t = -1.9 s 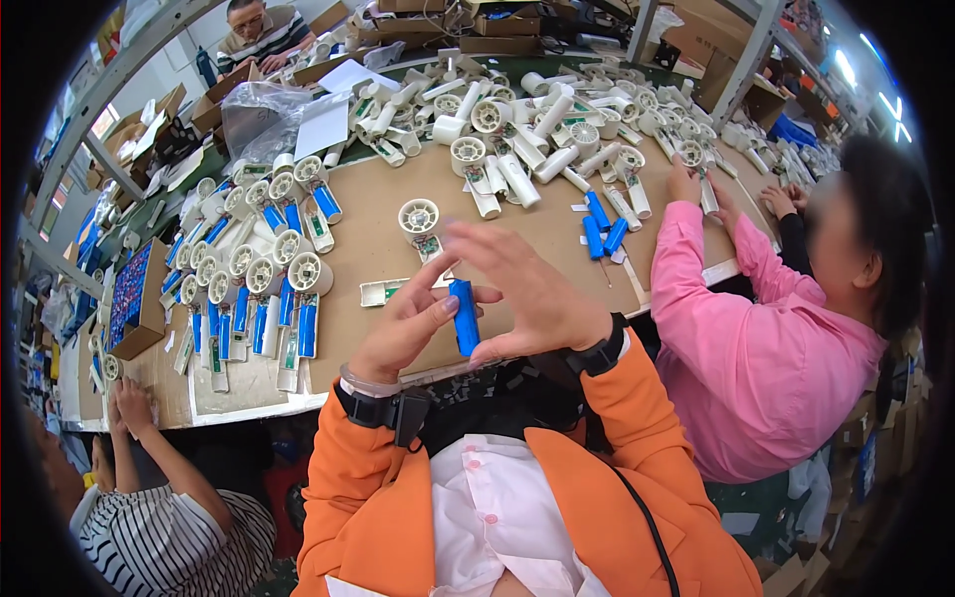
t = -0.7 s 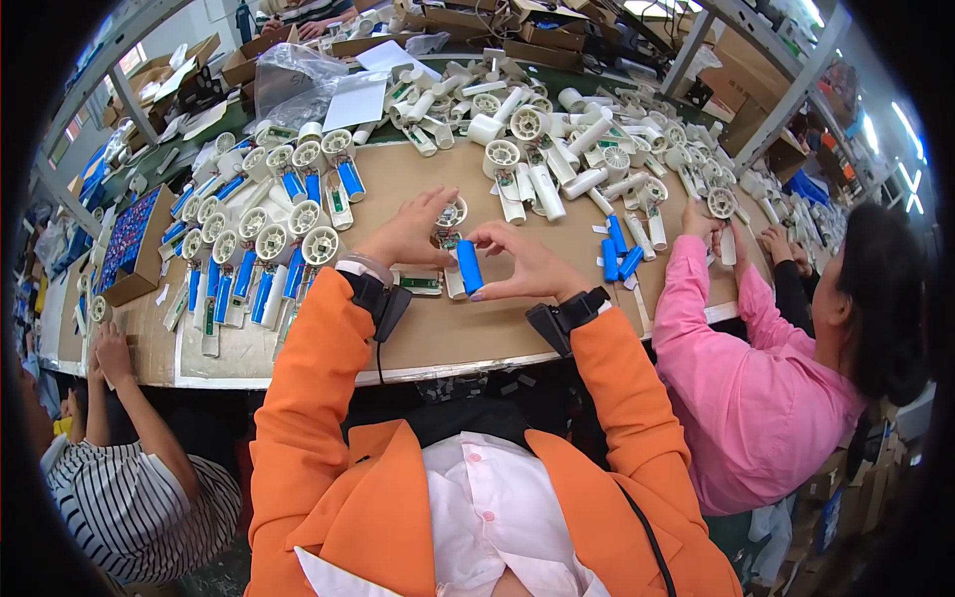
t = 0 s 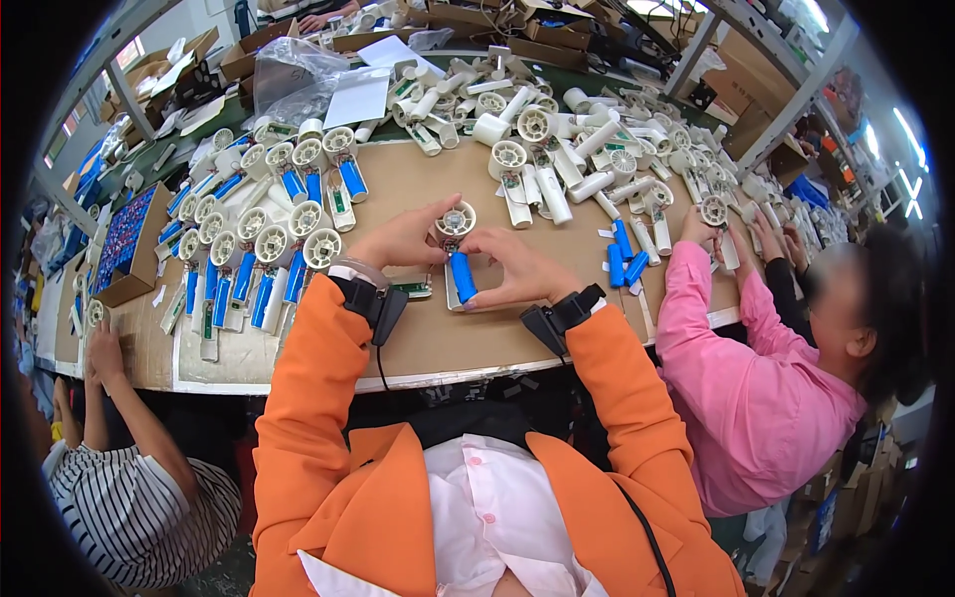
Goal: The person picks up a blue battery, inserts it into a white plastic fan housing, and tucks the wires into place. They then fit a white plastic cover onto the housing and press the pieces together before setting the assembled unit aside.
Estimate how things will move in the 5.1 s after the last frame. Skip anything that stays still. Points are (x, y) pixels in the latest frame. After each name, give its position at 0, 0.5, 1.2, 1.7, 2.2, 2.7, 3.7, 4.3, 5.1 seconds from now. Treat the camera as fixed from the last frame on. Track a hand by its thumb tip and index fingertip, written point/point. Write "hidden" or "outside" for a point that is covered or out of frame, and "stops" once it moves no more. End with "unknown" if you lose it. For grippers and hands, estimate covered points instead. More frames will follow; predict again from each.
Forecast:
left hand: (444, 262)/(456, 199) (442, 260)/(456, 196) (460, 273)/(462, 200) (452, 270)/(452, 198) (450, 273)/(446, 201) (462, 254)/(458, 250) (470, 271)/(475, 202) unknown
right hand: (473, 306)/(463, 252) (467, 310)/(464, 253) (453, 303)/(467, 257) (465, 270)/(475, 252) (470, 254)/(466, 247) (478, 256)/(477, 248) (486, 252)/(488, 246) stops

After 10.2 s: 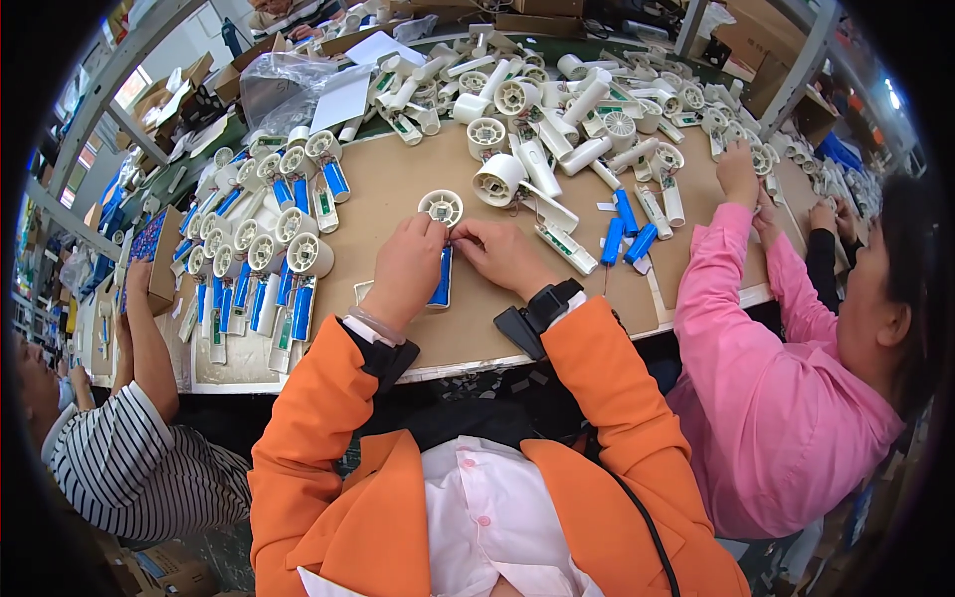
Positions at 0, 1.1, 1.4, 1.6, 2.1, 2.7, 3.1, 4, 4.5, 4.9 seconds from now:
left hand: (435, 245)/(439, 239) (434, 243)/(438, 237) (435, 243)/(438, 237) (436, 243)/(439, 238) (436, 244)/(439, 238) (440, 242)/(442, 238) (438, 241)/(441, 235) (440, 238)/(442, 237) (436, 241)/(441, 239) (432, 243)/(416, 210)

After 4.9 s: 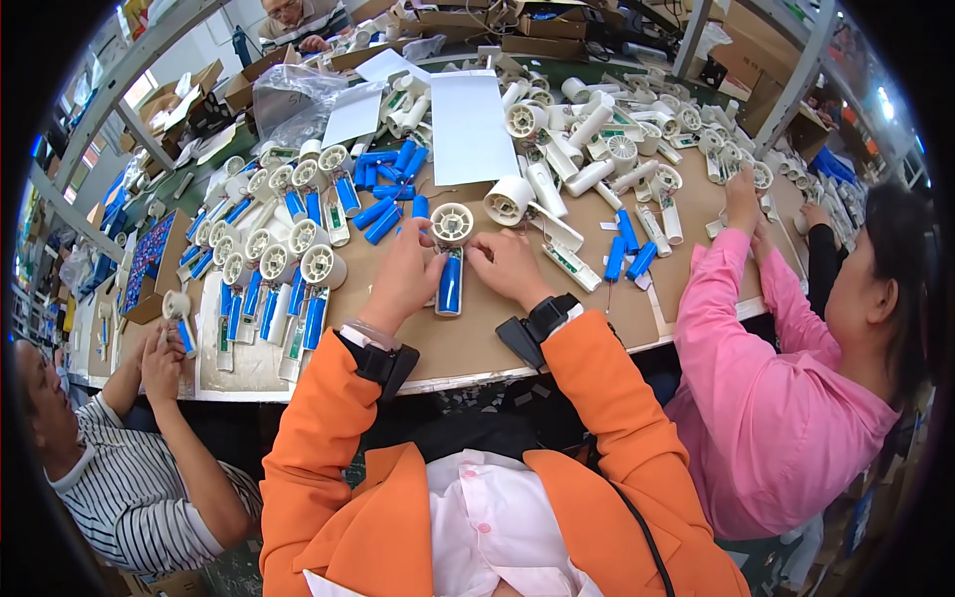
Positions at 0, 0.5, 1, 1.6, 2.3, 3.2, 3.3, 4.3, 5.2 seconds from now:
blue battery: (451, 282) (465, 277) (462, 280) (456, 283) (456, 284) (433, 279) (427, 285) hidden (256, 295)
white plastic fan housing: (451, 243) (448, 240) (449, 242) (447, 243) (447, 243) (442, 250) (439, 255) (313, 273) (264, 263)
white cover with green circuit board: (376, 302) (376, 302) (376, 302) (376, 302) (376, 302) (369, 304) (364, 303) hidden (250, 324)
white fan housing with blue battery: (318, 288) (318, 288) (318, 288) (318, 288) (318, 288) (318, 288) (318, 288) (293, 254) (248, 254)
left hand: (441, 259)/(426, 226) (452, 251)/(427, 208) (451, 254)/(431, 206) (450, 254)/(436, 199) (453, 261)/(438, 203) (452, 295)/(428, 225) (446, 300)/(422, 231) (332, 303)/(323, 251) (348, 217)/(348, 192)

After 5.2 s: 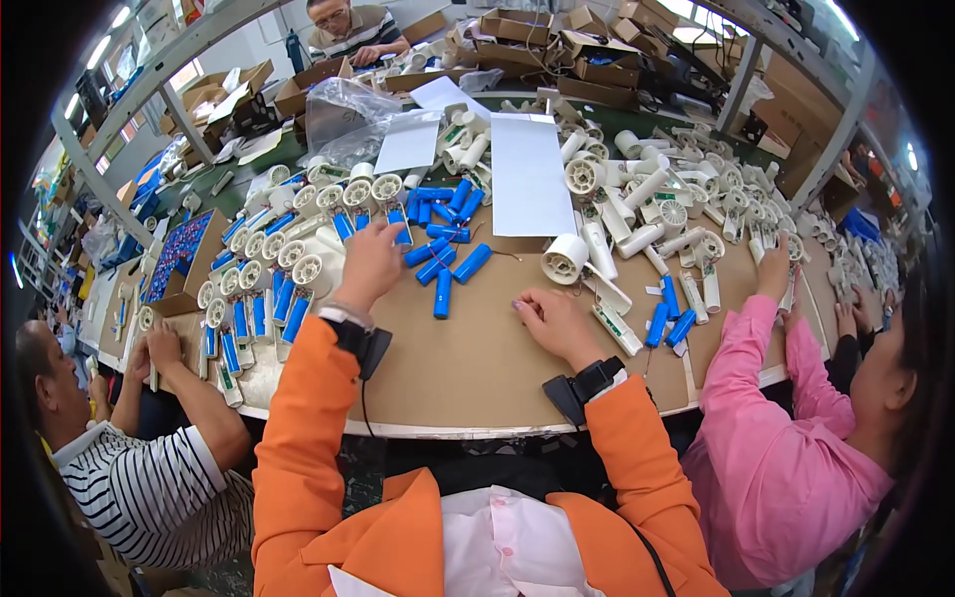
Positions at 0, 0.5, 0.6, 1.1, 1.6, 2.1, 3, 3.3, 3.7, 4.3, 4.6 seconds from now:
white plastic fan housing: (580, 270) (580, 270) (580, 270) (575, 269) (510, 288) (517, 303) (507, 313) (508, 311) (505, 313) stops
white cover with green circuit board: (616, 327) (616, 327) (616, 327) (616, 327) (616, 327) (547, 370) (494, 385) stops
blue battery: (657, 325) (657, 325) (657, 325) (657, 325) (657, 325) (657, 325) (642, 324) (597, 349) (579, 373) (567, 343) (585, 324)
blue battery: (670, 297) (670, 297) (670, 297) (670, 297) (670, 297) (670, 297) (640, 290) (588, 314) (549, 340) (551, 318) (560, 289)
blue battery: (680, 328) (680, 328) (680, 328) (680, 328) (680, 328) (680, 328) (639, 328) (624, 327) (605, 341) (601, 315) (605, 292)
white fan housing with blue battery: (392, 206) (370, 217) (364, 221) (360, 234) stops
left hand: (395, 251)/(397, 225) (383, 252)/(386, 239) (372, 257)/(375, 243) (464, 268)/(464, 237) (504, 291)/(486, 238) (508, 315)/(507, 265) (493, 315)/(504, 268) (494, 314)/(504, 266) (491, 315)/(499, 268) stops
right hand: (517, 305)/(521, 304) (516, 308)/(518, 309) (514, 310)/(516, 310) (588, 282)/(592, 265) (530, 302)/(523, 303) (551, 388)/(565, 367) (626, 327)/(635, 304) (585, 347)/(588, 324) (611, 323)/(624, 301) (558, 362)/(552, 322) (570, 337)/(576, 300)

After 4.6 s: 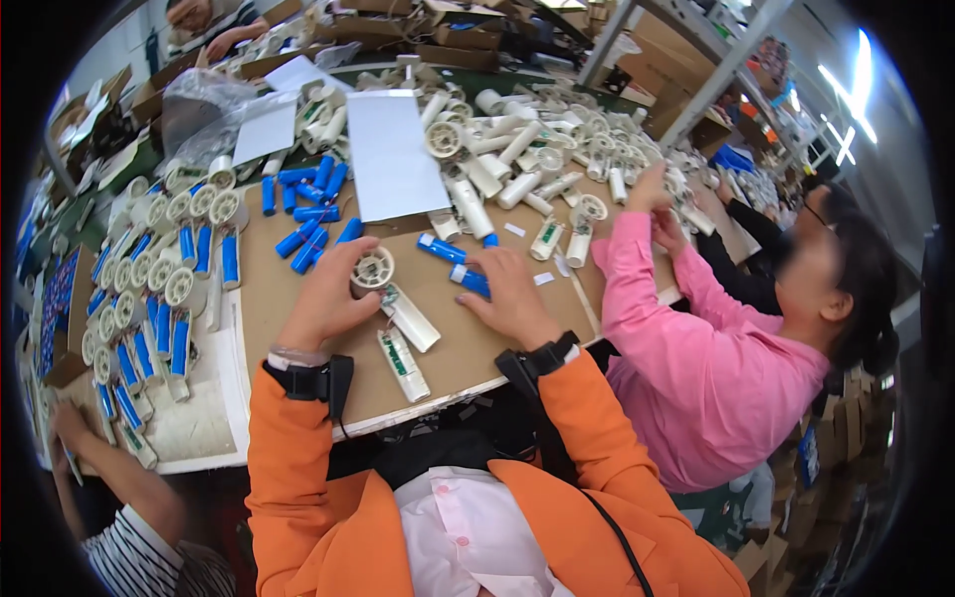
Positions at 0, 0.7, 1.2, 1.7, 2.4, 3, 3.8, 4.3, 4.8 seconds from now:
blue battery: (472, 281) (460, 254) (368, 244) (357, 244) (364, 253) (359, 250) (365, 251) (396, 263) (409, 297)
left hand: (370, 292)/(371, 241) (375, 287)/(376, 240) (352, 239)/(380, 245) (357, 241)/(367, 226) (365, 247)/(375, 233) (365, 246)/(365, 237) (367, 246)/(369, 224) (386, 262)/(389, 221) (392, 285)/(410, 233)
right hand: (461, 296)/(459, 258) (464, 274)/(463, 253) (389, 263)/(376, 247) (388, 268)/(382, 244) (393, 267)/(382, 258) (392, 269)/(387, 261) (403, 260)/(396, 252) (549, 337)/(547, 328) (410, 340)/(381, 250)

